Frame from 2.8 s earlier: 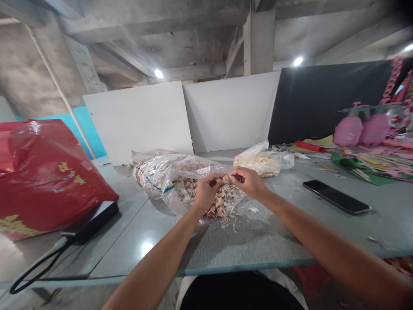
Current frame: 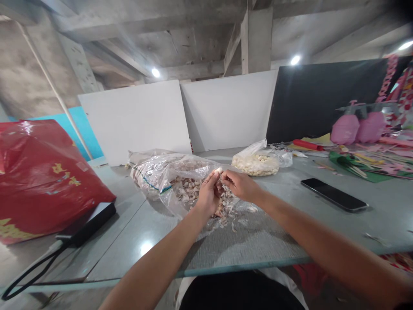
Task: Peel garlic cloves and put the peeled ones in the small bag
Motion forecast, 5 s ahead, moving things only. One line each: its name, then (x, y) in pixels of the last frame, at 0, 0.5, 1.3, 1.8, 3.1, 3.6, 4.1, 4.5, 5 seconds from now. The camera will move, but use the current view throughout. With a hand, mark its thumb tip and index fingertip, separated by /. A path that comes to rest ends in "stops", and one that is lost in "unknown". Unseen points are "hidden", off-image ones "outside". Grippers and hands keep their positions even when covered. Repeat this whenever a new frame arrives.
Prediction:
pale garlic clove: (218, 171) (202, 165) (223, 174) (224, 177) (224, 179) (220, 177) (219, 180) (241, 192) (270, 207)
left hand: (219, 173)/(220, 173) (204, 167)/(207, 166) (226, 178)/(223, 172) (225, 181)/(224, 175) (226, 182)/(222, 181) (224, 181)/(223, 180) (221, 182)/(221, 178) (220, 186)/(222, 184) (219, 178)/(220, 177)
right hand: (225, 181)/(225, 183) (224, 187)/(224, 187) (227, 177)/(223, 173) (228, 175)/(223, 175) (227, 178)/(222, 179) (225, 181)/(220, 175) (224, 180)/(223, 176) (222, 186)/(215, 184) (249, 190)/(244, 191)

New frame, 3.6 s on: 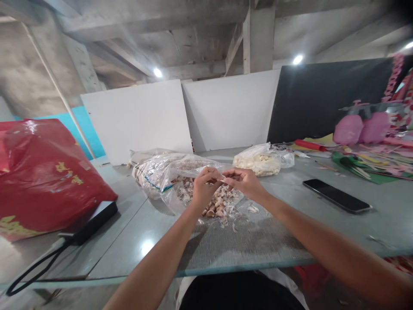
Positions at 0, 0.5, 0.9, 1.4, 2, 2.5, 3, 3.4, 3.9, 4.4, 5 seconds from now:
pale garlic clove: (221, 177) (220, 180) (242, 192) (271, 208) (255, 191) (226, 175) (223, 176) (225, 178) (227, 178) (221, 175) (224, 177)
left hand: (226, 181)/(224, 180) (222, 182)/(222, 178) (221, 186)/(223, 184) (220, 178)/(222, 177) (229, 184)/(230, 183) (227, 179)/(225, 172) (226, 178)/(224, 173) (227, 180)/(226, 175) (228, 181)/(227, 177) (222, 176)/(220, 171) (226, 179)/(223, 174)
right hand: (226, 181)/(221, 175) (225, 180)/(224, 176) (224, 186)/(216, 184) (251, 191)/(245, 191) (261, 197)/(256, 195) (229, 176)/(226, 172) (227, 178)/(224, 174) (229, 179)/(226, 179) (232, 178)/(228, 180) (233, 175)/(232, 179) (230, 180)/(229, 184)

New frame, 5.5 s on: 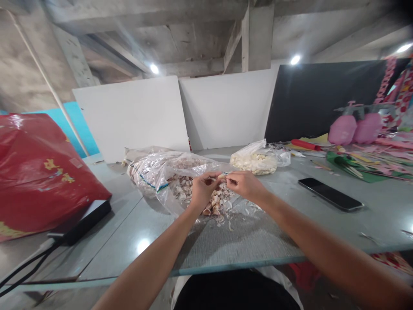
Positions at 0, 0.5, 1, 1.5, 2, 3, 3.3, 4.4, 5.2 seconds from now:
right hand: (229, 180)/(232, 187) (227, 179)/(225, 183) (229, 180)/(231, 187) (227, 179)/(226, 182) (230, 180)/(229, 184) (229, 179)/(228, 182) (230, 178)/(228, 179) (225, 179)/(221, 175) (223, 180)/(221, 174)

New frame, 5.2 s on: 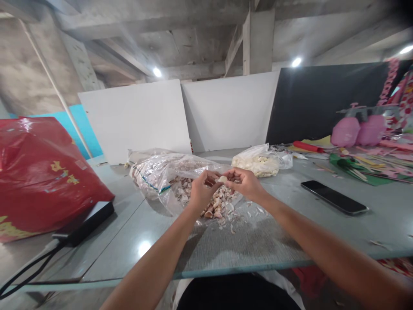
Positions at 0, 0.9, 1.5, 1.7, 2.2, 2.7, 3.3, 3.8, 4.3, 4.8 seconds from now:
right hand: (225, 183)/(223, 177) (226, 181)/(226, 178) (228, 177)/(228, 176) (228, 176)/(227, 176) (226, 181)/(221, 180) (228, 182)/(224, 183) (227, 180)/(224, 183) (229, 182)/(227, 187) (231, 180)/(229, 183) (233, 176)/(232, 178)

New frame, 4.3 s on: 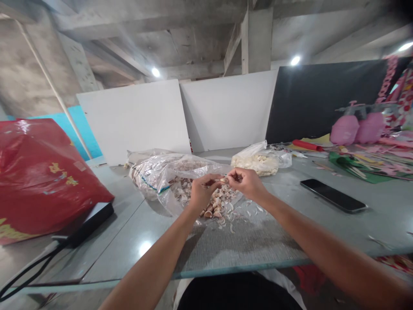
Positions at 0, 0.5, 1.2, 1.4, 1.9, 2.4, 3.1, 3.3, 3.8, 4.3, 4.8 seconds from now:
pale garlic clove: (224, 180) (217, 176) (221, 177) stops
left hand: (223, 182)/(222, 179) (217, 176)/(216, 174) (222, 179)/(221, 176) stops

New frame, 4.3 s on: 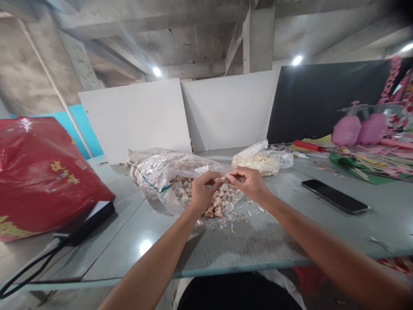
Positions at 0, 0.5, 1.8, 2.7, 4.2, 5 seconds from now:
left hand: (224, 181)/(222, 178) (223, 182)/(223, 180) (217, 177)/(218, 174) (223, 182)/(224, 179) (215, 188)/(217, 184) (209, 185)/(214, 184)
right hand: (229, 177)/(226, 179) (228, 179)/(224, 181) (233, 174)/(229, 175) (227, 182)/(228, 182) (267, 156)/(266, 153) (224, 199)/(216, 195)

